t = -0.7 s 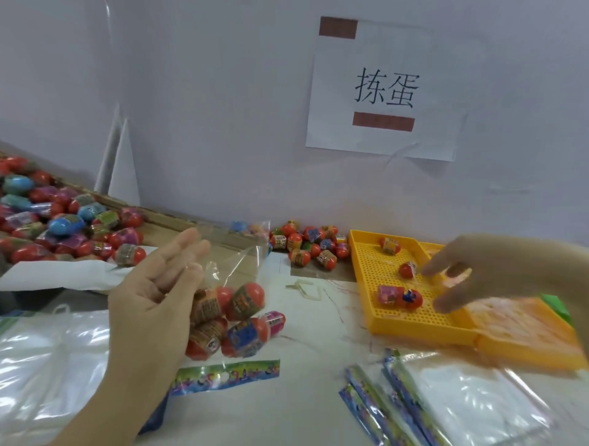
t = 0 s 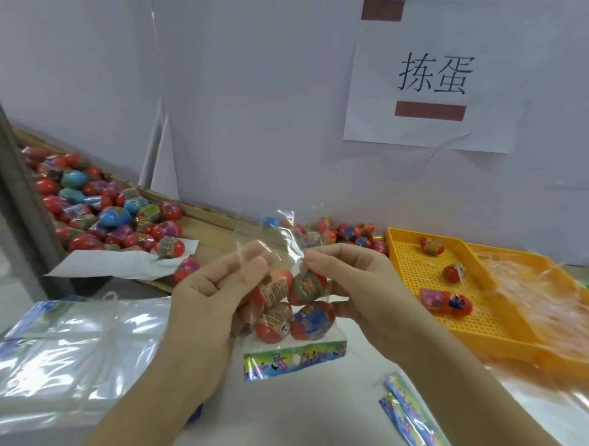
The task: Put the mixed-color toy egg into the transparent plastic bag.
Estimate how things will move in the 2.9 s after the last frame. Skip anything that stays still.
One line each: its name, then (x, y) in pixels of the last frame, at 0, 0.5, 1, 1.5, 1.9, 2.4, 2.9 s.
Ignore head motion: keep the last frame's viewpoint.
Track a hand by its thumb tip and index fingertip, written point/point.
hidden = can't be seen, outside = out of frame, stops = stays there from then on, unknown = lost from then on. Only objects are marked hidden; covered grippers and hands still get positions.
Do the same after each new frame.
transparent plastic bag of toy eggs with colorful header: (291, 308) (294, 311) (282, 315) (275, 307) (283, 298) (292, 293) (280, 265)
left hand: (262, 268)/(266, 245) (261, 269)/(274, 249) (253, 276)/(258, 282) (255, 261)/(253, 271) (263, 276)/(271, 239) (271, 275)/(256, 226) (247, 249)/(262, 251)
right hand: (302, 258)/(297, 266) (315, 266)/(323, 253) (320, 278)/(329, 270) (317, 279)/(335, 275) (364, 263)/(346, 276) (313, 304)/(294, 255) (302, 284)/(285, 272)

